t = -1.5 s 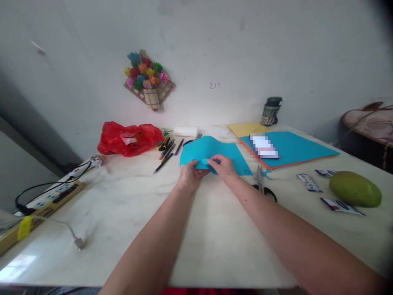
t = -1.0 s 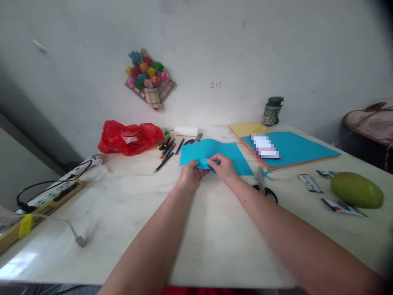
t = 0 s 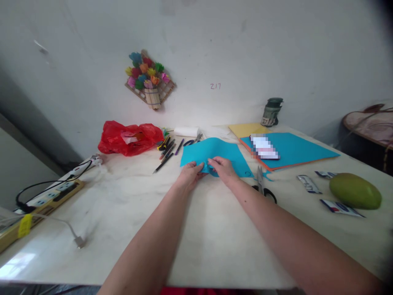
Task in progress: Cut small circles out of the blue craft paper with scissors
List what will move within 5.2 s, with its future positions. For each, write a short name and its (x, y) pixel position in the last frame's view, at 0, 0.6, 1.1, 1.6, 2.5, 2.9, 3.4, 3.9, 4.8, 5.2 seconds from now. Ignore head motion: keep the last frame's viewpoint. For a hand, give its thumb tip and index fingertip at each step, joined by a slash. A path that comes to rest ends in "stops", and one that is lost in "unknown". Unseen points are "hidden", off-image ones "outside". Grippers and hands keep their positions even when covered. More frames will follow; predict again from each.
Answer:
left hand: (207, 162)/(199, 166) (199, 160)/(198, 162) (200, 160)/(198, 163) (200, 161)/(200, 160) (203, 166)/(196, 165) (203, 166)/(200, 164) (202, 169)/(194, 167) (202, 165)/(197, 165) stops
right hand: (208, 159)/(210, 166) (205, 165)/(209, 168) (203, 176)/(207, 178) (209, 163)/(206, 156) (209, 159)/(211, 159) (209, 160)/(210, 160) (207, 161)/(208, 161) (204, 163)/(204, 164) (206, 166)/(201, 158) (207, 170)/(198, 159)

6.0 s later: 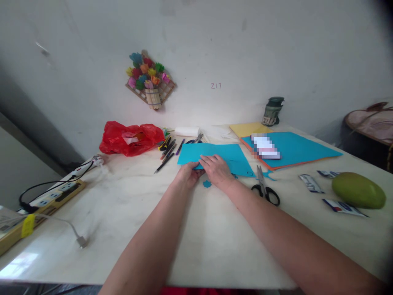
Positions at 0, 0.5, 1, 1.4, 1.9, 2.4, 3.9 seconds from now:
blue craft paper sheet with a drawn circle: (215, 155) (215, 156) (207, 152) (206, 152) (205, 152) (206, 152) (203, 149)
black-handled scissors: (263, 187) (263, 187) (263, 187) (261, 184) (255, 182) (262, 172) (214, 174)
left hand: (199, 163)/(199, 159) (200, 161)/(200, 161) (196, 156)/(195, 160) (196, 155)/(194, 158) stops
right hand: (205, 166)/(198, 161) (205, 166)/(199, 163) (230, 162)/(234, 162) (261, 190)/(268, 193) (261, 189)/(259, 187) (265, 179)/(259, 172) (208, 169)/(211, 178)

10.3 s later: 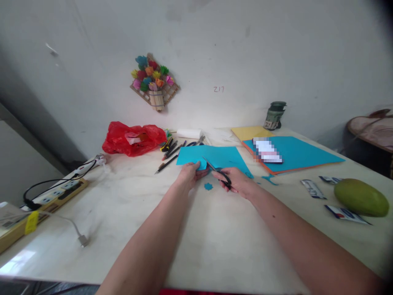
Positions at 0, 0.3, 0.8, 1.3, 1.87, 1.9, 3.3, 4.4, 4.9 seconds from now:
blue craft paper sheet with a drawn circle: (213, 158) (214, 159) (214, 159) (213, 158) (209, 158) (210, 158) (223, 161) (224, 161) (224, 166)
left hand: (201, 162)/(198, 162) (200, 162)/(198, 163) (200, 162)/(196, 162) (197, 159)/(195, 161) (199, 161)/(194, 164) (199, 161)/(195, 164) (207, 162)/(208, 170) stops
right hand: (210, 173)/(218, 180) (210, 174)/(218, 181) (210, 175)/(215, 179) (207, 177)/(216, 172) (214, 173)/(213, 172) (215, 172)/(214, 173) (221, 172)/(218, 178) (218, 175)/(219, 181) (217, 177)/(217, 181)

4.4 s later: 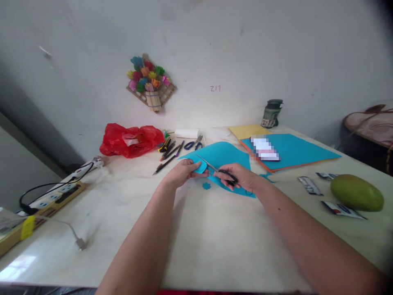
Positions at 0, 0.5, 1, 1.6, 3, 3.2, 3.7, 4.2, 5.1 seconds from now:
blue craft paper sheet with a drawn circle: (221, 161) (221, 165) (221, 165) (221, 165) (222, 168) (221, 168) (221, 168) (219, 166) (221, 171)
left hand: (204, 163)/(206, 170) (201, 164)/(203, 169) (200, 164)/(202, 170) (204, 164)/(202, 171) (200, 158)/(196, 165) (200, 159)/(197, 165) (200, 158)/(195, 164) (197, 158)/(192, 163) (201, 160)/(196, 167)
right hand: (215, 174)/(217, 180) (214, 176)/(215, 180) (216, 177)/(215, 181) (215, 174)/(214, 179) (218, 172)/(216, 178) (217, 172)/(216, 179) (217, 174)/(217, 181) (219, 173)/(220, 181) (214, 164)/(213, 173)

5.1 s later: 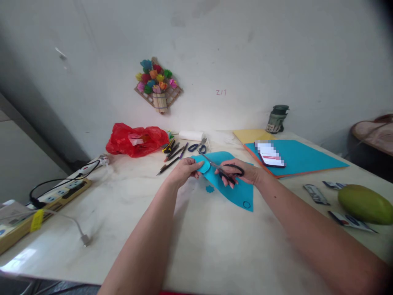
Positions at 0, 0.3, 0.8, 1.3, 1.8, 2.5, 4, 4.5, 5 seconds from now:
blue craft paper sheet with a drawn circle: (226, 175) (226, 174) (229, 175) (229, 175) (227, 172) (218, 170) hidden (202, 166) (221, 162)
black-handled scissors: (222, 170) (222, 171) (225, 172) (225, 173) (223, 173) (232, 162) (246, 174) stops
small round blue paper cutout: (209, 189) (209, 189) (209, 189) (209, 189) (209, 189) (209, 189) (200, 187) hidden hidden
right hand: (219, 168)/(217, 176) (219, 170)/(216, 177) (220, 172)/(218, 178) (221, 173)/(218, 179) (220, 173)/(219, 181) (224, 165)/(228, 166) (202, 193)/(195, 181) (227, 167)/(225, 169) (266, 140)/(254, 135)

